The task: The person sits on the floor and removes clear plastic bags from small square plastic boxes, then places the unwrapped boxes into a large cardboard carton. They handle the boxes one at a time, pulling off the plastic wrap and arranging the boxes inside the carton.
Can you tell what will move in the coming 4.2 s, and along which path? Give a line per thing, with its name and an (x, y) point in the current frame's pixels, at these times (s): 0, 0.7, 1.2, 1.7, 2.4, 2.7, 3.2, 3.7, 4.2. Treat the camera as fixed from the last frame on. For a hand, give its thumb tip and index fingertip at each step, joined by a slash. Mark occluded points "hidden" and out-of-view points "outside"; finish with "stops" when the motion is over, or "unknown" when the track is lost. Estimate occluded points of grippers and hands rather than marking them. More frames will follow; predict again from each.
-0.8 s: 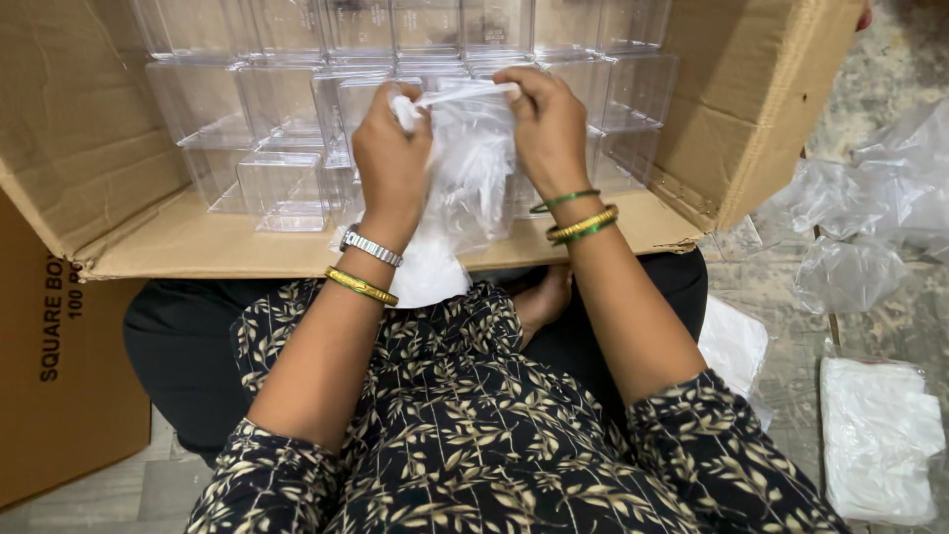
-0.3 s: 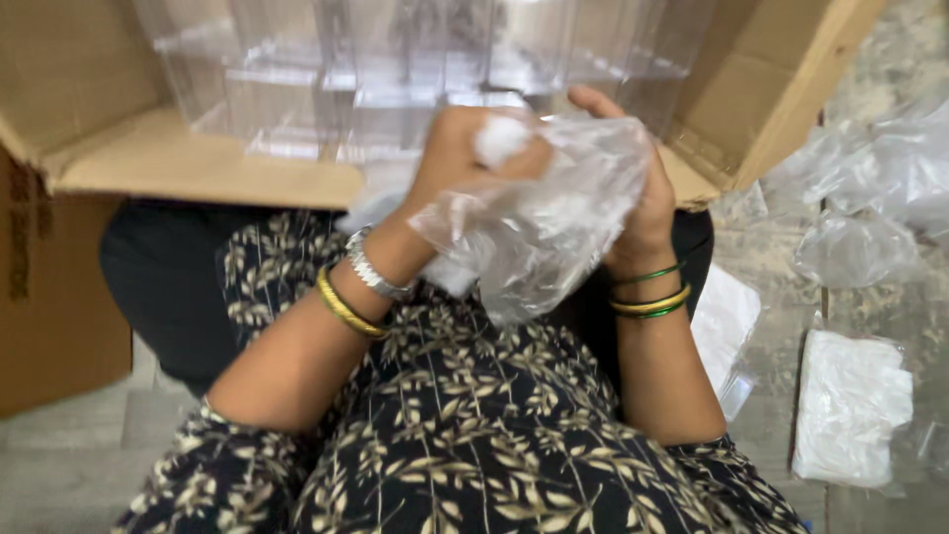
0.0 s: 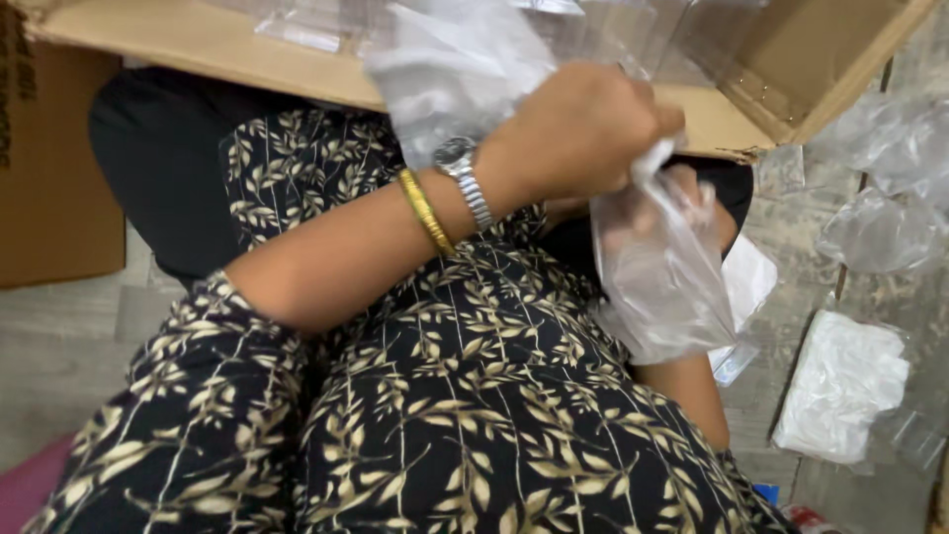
small white cloth wad: (652, 157) (641, 153) (445, 43) (424, 95) (399, 85) (399, 67) (444, 48) (480, 32) (516, 106)
clear plastic bag: (663, 267) (835, 227) (937, 227) stops
clear plastic bag: (457, 74) (457, 74) (536, 121) (518, 169) (504, 164) (492, 170) (519, 18) (607, 5) (598, 268)
bunch of whitish plastic bags: (458, 136) (476, 153) (490, 168) (487, 190) (479, 185) (468, 197) (521, 128) stops
left hand: (657, 147)/(659, 133) (626, 127)/(669, 95) (523, 62)/(515, 30) (493, 101)/(486, 96) (488, 106)/(482, 86) (450, 48)/(466, 97) (500, 23)/outside (526, 43)/(520, 72) (556, 91)/(551, 113)
right hand: (687, 178)/(656, 164) (900, 208)/(896, 211) (576, 100)/(583, 94) (563, 152)/(561, 131) (573, 150)/(569, 128) (566, 140)/(550, 158) (582, 34)/outside (641, 84)/(648, 36) (637, 213)/(620, 181)

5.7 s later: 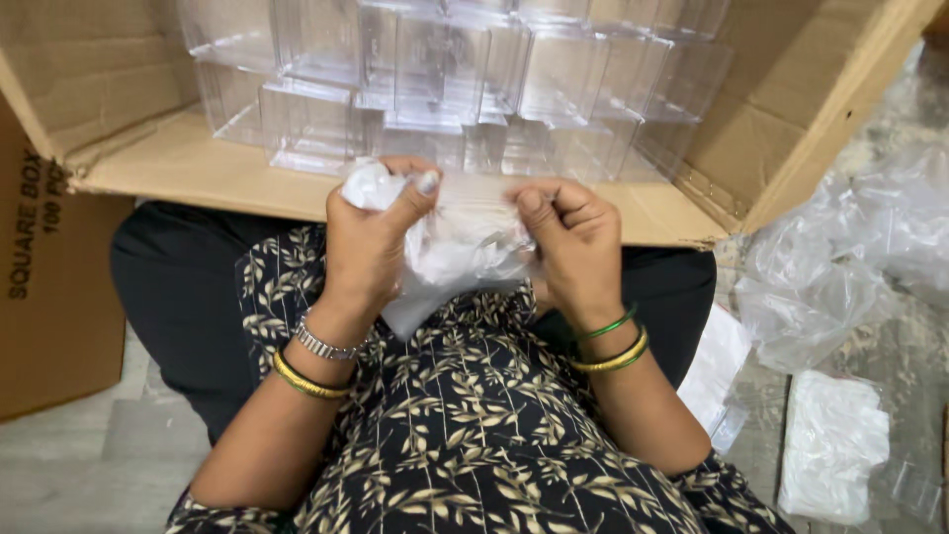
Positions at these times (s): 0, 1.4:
clear plastic bag: (463, 245) (425, 206)
bunch of whitish plastic bags: (437, 279) (493, 300)
left hand: (433, 182)/(426, 181) (475, 183)/(478, 164)
right hand: (523, 201)/(516, 206) (608, 193)/(570, 137)

